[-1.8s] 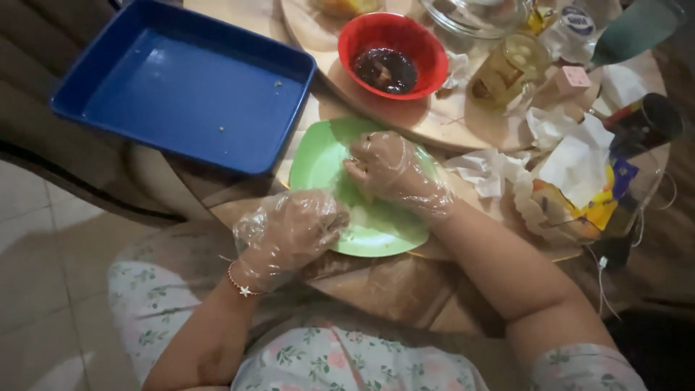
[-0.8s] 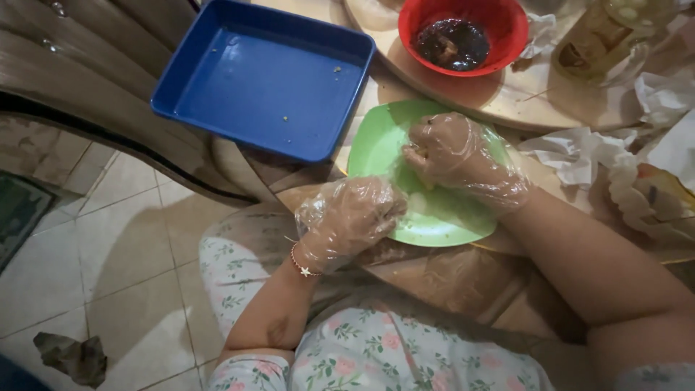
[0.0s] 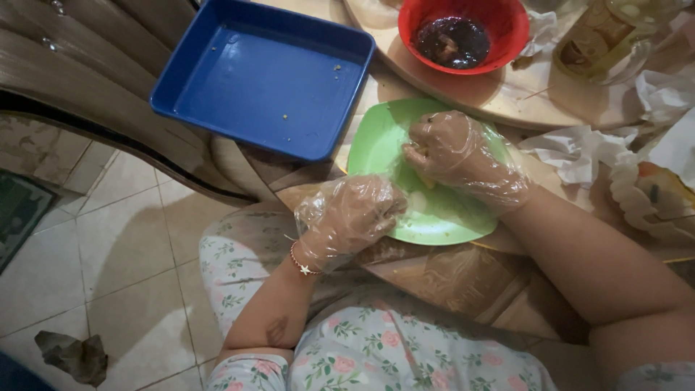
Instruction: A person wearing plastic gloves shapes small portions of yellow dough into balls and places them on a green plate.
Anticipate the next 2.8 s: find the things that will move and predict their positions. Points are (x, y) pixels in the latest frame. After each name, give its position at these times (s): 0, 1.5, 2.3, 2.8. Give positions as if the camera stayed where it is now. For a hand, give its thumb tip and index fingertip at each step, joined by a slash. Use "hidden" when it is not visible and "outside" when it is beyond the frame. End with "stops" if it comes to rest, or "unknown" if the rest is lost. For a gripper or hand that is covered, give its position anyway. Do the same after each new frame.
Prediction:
yellow dough portion: (428, 179) (428, 180) (435, 163) (429, 150)
right hand: (401, 146)/(428, 151) (407, 159)/(428, 149) (430, 128)/(432, 98) (412, 185)/(430, 151)

